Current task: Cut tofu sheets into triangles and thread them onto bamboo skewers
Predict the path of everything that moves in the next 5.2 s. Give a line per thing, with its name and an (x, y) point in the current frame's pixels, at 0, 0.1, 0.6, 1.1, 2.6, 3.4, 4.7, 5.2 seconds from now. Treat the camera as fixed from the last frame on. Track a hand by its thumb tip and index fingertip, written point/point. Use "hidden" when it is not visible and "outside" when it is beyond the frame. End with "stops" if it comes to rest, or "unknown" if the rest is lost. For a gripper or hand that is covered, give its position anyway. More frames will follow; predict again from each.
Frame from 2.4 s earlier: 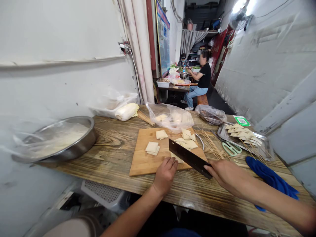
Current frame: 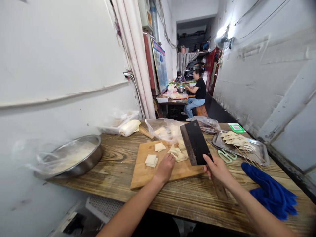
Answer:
cleaver with wooden handle: (198, 150) (200, 153) (203, 159) (204, 158) (194, 161) (185, 167) (185, 177) (184, 178)
small stack of tofu squares: (159, 147) (159, 147) (161, 147) (167, 156) (170, 173) (166, 172) (163, 171) (162, 171)
left hand: (176, 162)/(176, 162) (175, 159)/(175, 161) (162, 151)/(163, 142) (168, 163)/(169, 157) (169, 181)/(174, 169) (169, 184)/(172, 177) (167, 181)/(171, 175) (167, 181)/(171, 176)
right hand: (203, 155)/(206, 167) (204, 158)/(206, 169) (208, 161)/(208, 172) (209, 161)/(210, 172) (200, 167)/(205, 180) (196, 173)/(202, 178) (192, 182)/(194, 184) (192, 182)/(194, 185)

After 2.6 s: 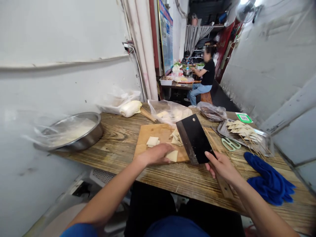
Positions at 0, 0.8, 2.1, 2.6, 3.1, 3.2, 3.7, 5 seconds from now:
cleaver with wooden handle: (199, 146) (188, 152) (188, 161) (187, 162) (186, 162) (187, 162) (188, 164) (208, 143)
small stack of tofu squares: (172, 156) (169, 155) (166, 154) (165, 154) (164, 154) (164, 154) (163, 154) (171, 137)
left hand: (171, 163)/(176, 152) (171, 166)/(174, 160) stops
right hand: (205, 153)/(208, 166) (201, 158)/(205, 164) (197, 167)/(197, 168) (196, 167)/(197, 169) (195, 167)/(196, 170) (195, 167)/(196, 168) (197, 168)/(199, 170) (212, 148)/(212, 153)

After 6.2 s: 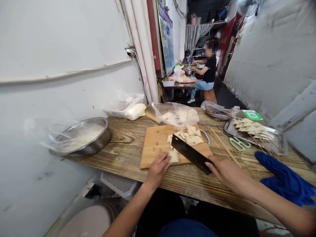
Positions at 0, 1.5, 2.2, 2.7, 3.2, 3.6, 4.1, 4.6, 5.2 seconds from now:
cleaver with wooden handle: (195, 157) (188, 161) (186, 163) (191, 142) (237, 141) (232, 145) (239, 143) (217, 143) (187, 138)
small stack of tofu squares: (173, 157) (171, 157) (172, 158) (172, 152) (170, 146) (172, 145) (169, 139) stops
left hand: (170, 164)/(172, 158) (168, 167)/(173, 159) (168, 167)/(173, 159) (169, 164)/(174, 157) (164, 145)/(170, 136) (178, 153)/(176, 137) (169, 145)/(167, 132) (163, 153)/(159, 141) (159, 152)/(160, 154)
right hand: (208, 163)/(208, 166) (200, 166)/(203, 170) (196, 168)/(200, 171) (202, 148)/(203, 151) (243, 150)/(243, 156) (237, 155)/(236, 160) (242, 157)/(242, 159) (224, 156)/(226, 148) (195, 153)/(195, 145)

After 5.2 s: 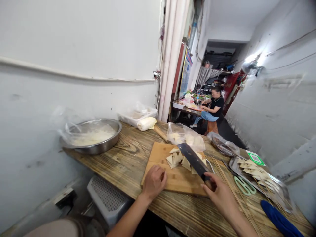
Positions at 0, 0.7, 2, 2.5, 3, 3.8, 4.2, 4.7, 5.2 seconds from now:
cleaver with wooden handle: (197, 165) (150, 142) (155, 144) stops
bamboo skewer: hidden hidden hidden hidden hidden (252, 214) (232, 222) outside (210, 223)
tofu triangle: hidden hidden (175, 160) (178, 163) (180, 167) (182, 172) (182, 170) (184, 175) (189, 174)
left hand: (165, 172)/(165, 175) (165, 178)/(167, 173) (174, 165)/(175, 157) unknown
right hand: (203, 184)/(203, 174) (146, 145)/(146, 145) (239, 200)/(233, 202) (233, 207)/(230, 207) (257, 201)/(252, 199) (229, 196)/(224, 193) (244, 213)/(234, 202) outside/(198, 215) (215, 234)/(206, 215)

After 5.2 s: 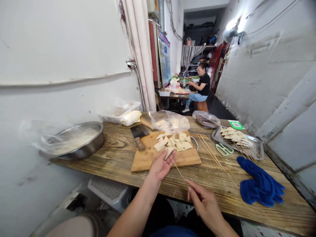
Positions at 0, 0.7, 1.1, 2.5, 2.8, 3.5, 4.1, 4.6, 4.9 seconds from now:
bamboo skewer: (187, 182) (188, 181) (188, 182) (189, 184) (189, 185) (189, 188) (196, 182) (196, 183) (193, 184)
tofu triangle: (169, 151) (172, 153) (172, 153) (175, 155) (177, 156) (180, 162) (190, 169) (190, 171) (188, 173)
left hand: (168, 151)/(168, 150) (170, 151)/(170, 151) (170, 151)/(170, 151) (173, 152)/(176, 151) (174, 152)/(176, 154) (176, 157)/(180, 158) (178, 158)/(182, 157) (164, 145)/(166, 144) (163, 143)/(164, 141)
right hand: (189, 189)/(184, 178) (191, 189)/(185, 178) (190, 189)/(184, 179) (191, 192)/(185, 179) (191, 194)/(187, 180) (189, 193)/(184, 180) (193, 177)/(189, 178) (193, 178)/(190, 182) (191, 179)/(188, 184)

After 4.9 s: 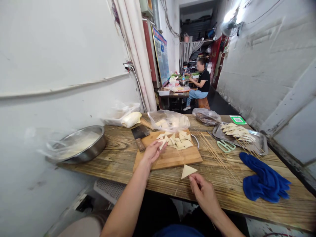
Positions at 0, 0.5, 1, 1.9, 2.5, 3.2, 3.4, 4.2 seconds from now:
bamboo skewer: (194, 182) (194, 190) (197, 189) (192, 189) (192, 188) (193, 188) (192, 187) (191, 185)
tofu triangle: (188, 171) (186, 173) (188, 174) (183, 175) stops
tofu triangle: (163, 142) (161, 145) (165, 148) (170, 153) (171, 153) (172, 154) (173, 155) (174, 155)
left hand: (163, 142)/(164, 140) (165, 147)/(162, 144) (168, 150)/(167, 152) (169, 151)/(170, 150) (169, 151)/(170, 151) (171, 152)/(172, 152) (172, 153)/(173, 153) (172, 152)/(174, 150)
right hand: (191, 178)/(188, 182) (189, 179)/(187, 185) (190, 179)/(188, 185) (186, 180)/(184, 185) stops

